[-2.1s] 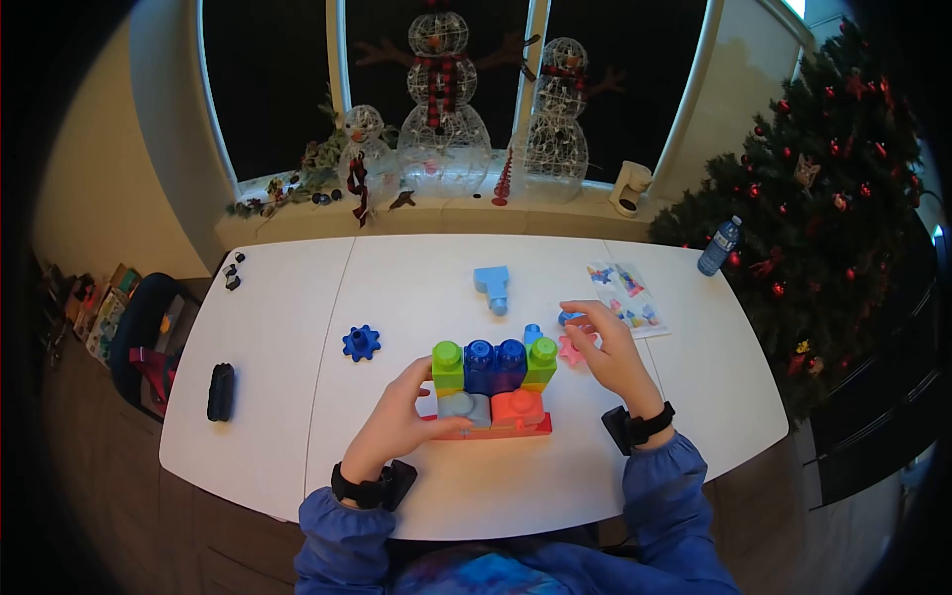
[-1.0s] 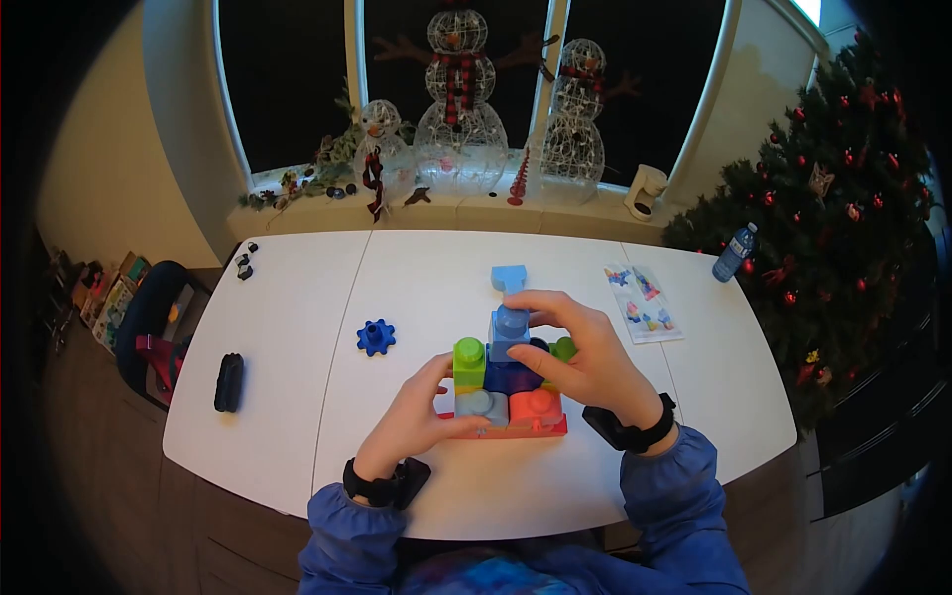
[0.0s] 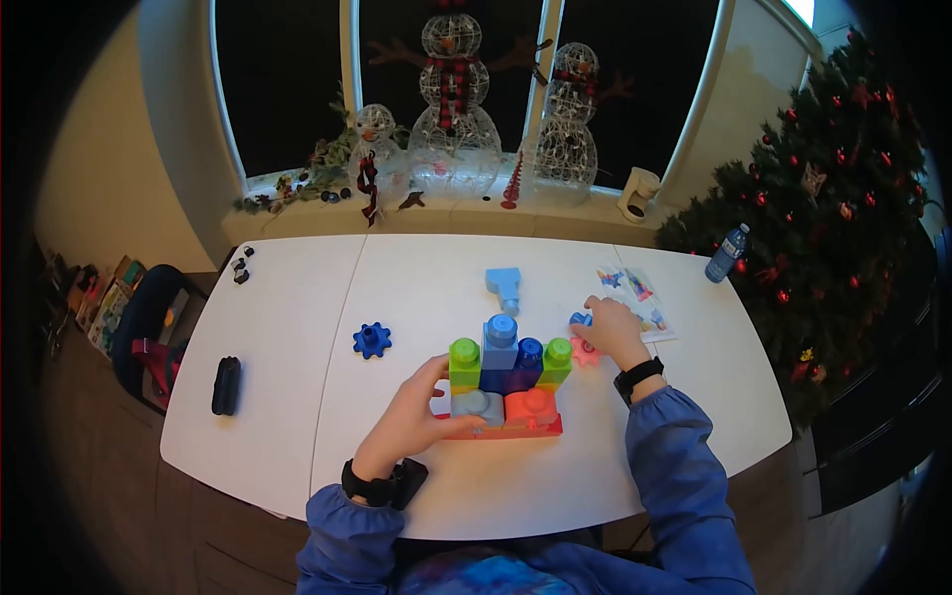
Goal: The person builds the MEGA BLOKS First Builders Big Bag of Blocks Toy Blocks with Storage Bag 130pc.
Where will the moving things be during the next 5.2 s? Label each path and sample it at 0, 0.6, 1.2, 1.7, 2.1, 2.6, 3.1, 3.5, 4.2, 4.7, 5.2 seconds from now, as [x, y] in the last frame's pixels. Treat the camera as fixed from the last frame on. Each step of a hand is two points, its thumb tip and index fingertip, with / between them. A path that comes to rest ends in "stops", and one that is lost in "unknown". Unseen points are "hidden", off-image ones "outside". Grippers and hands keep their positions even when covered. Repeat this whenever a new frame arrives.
light blue single-stud block: [582, 321] [555, 299] [532, 343] stops
wide light blue curved block: [504, 286] [504, 286] [504, 286] [501, 284] [500, 315] [489, 321] [487, 321] [490, 319] [583, 247] [525, 310] [519, 324]
right hand: [575, 330]/[588, 311] [555, 316]/[567, 262] [539, 344]/[528, 301] [494, 296]/[499, 265] [505, 327]/[493, 309] [497, 336]/[490, 318] [501, 342]/[484, 313] [501, 340]/[488, 310] [577, 262]/[584, 231] [529, 336]/[512, 278] [525, 330]/[500, 284]

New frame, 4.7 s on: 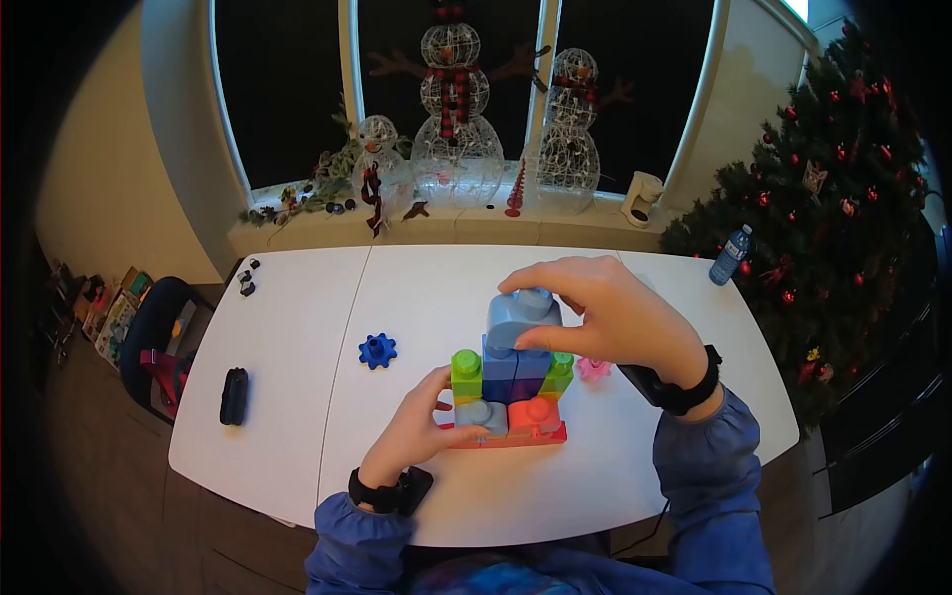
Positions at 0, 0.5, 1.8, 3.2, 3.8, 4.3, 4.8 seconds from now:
light blue single-stud block: hidden hidden [550, 297] [529, 283] stops
dark blue gear piece: [378, 350] [378, 350] [378, 350] [378, 350] [380, 349] [402, 391] [471, 442]
left hand: [486, 431]/[469, 368] [485, 431]/[468, 367] [483, 430]/[468, 365] [486, 421]/[467, 355] [379, 351]/[364, 340] [414, 410]/[397, 387] [478, 464]/[470, 427]
right hand: [528, 346]/[510, 289] [524, 340]/[499, 295] [549, 319]/[547, 276] [535, 311]/[515, 235] [555, 353]/[550, 334] stops

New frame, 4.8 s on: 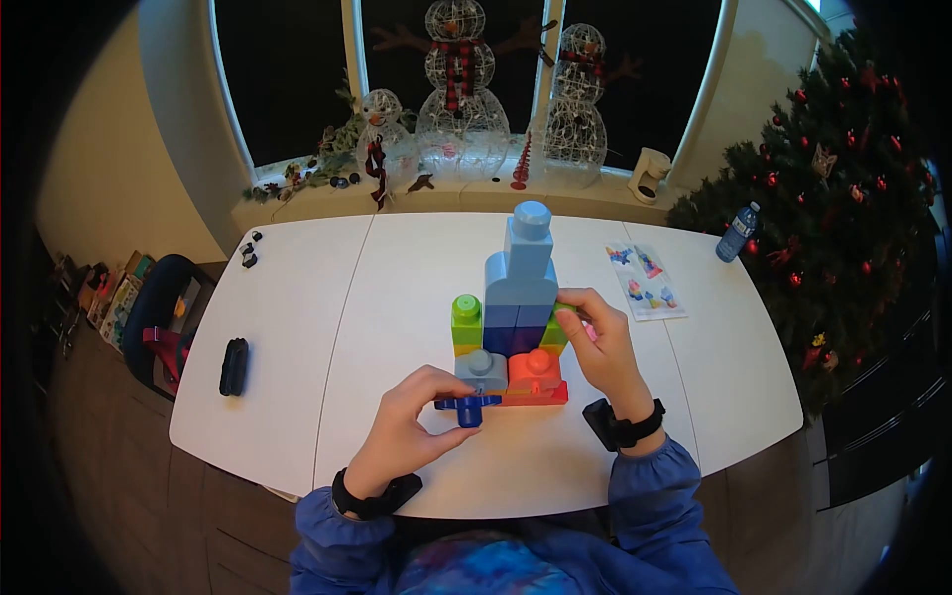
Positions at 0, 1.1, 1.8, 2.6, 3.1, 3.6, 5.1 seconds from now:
dark blue gear piece: [469, 406] [477, 395] [480, 393] [481, 381] stops
pink gear piece: [589, 332] [589, 332] [589, 332] [589, 332] [602, 314] [579, 351] [534, 389]
left hand: [476, 429]/[468, 390] [477, 421]/[464, 381] [483, 416]/[466, 304] [477, 361]/[484, 304] [493, 361]/[505, 326] [495, 361]/[506, 329] [495, 361]/[511, 319]
right hand: [558, 312]/[550, 295] [560, 312]/[552, 294] [560, 309]/[551, 292] [588, 314]/[590, 290] [595, 330]/[606, 313] [577, 337]/[576, 334] [538, 409]/[543, 406]

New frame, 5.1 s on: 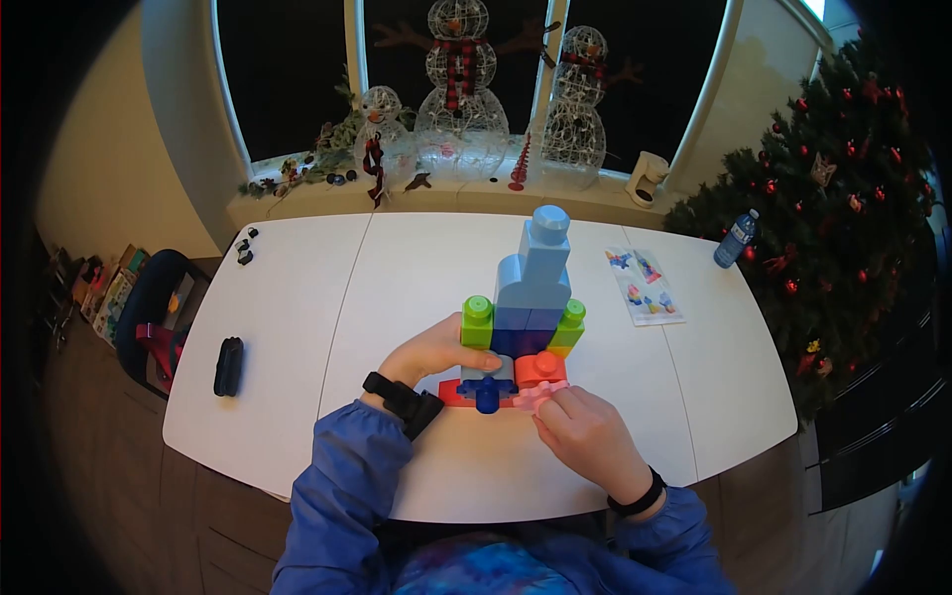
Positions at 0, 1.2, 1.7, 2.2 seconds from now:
pink gear piece: [540, 396] [535, 377] stops
left hand: [499, 366]/[514, 324] [495, 345]/[507, 310] [244, 404]/[229, 366] [155, 491]/[149, 460]
right hand: [542, 416]/[547, 413] [536, 393]/[535, 382] [806, 434]/[800, 430] [829, 459]/[810, 458]

